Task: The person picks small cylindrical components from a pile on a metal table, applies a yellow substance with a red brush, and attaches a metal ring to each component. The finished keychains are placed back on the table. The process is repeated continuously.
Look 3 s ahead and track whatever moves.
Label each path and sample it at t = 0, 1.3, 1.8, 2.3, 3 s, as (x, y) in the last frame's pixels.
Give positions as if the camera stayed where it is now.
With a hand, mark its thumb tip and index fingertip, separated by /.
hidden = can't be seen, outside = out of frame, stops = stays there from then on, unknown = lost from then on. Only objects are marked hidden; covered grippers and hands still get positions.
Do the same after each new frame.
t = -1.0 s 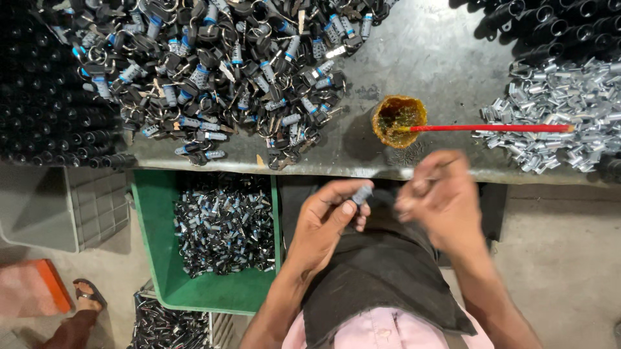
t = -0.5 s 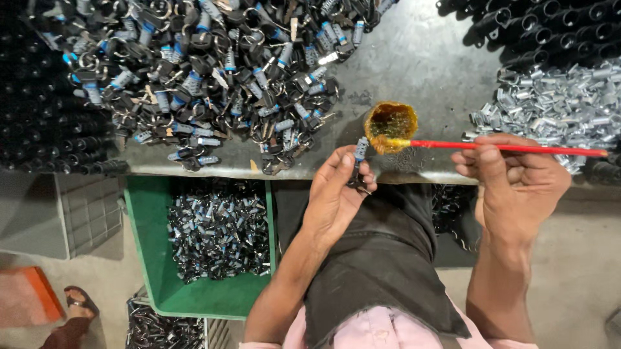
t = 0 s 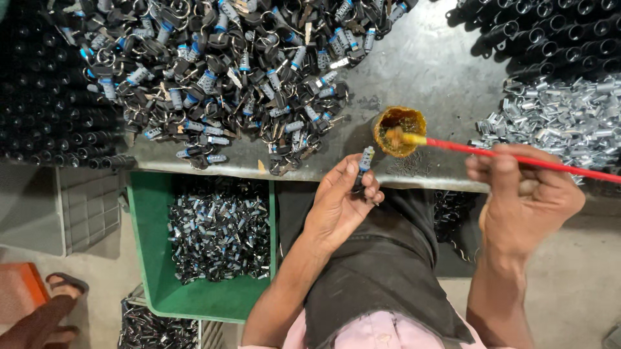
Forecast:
red-handled brush: (509, 158) (469, 149) (469, 149) (466, 144) (472, 139)
grey lock cylinder with black key: (365, 165) (356, 193) (372, 197) (362, 162) hidden
left hand: (348, 170)/(362, 163) (346, 195)/(356, 185) (365, 201)/(373, 192) (353, 168)/(358, 160) (293, 237)/(288, 228)
right hand: (494, 152)/(488, 153) (377, 205)/(382, 198) (379, 206)/(388, 195) (466, 146)/(470, 139) (458, 156)/(456, 147)

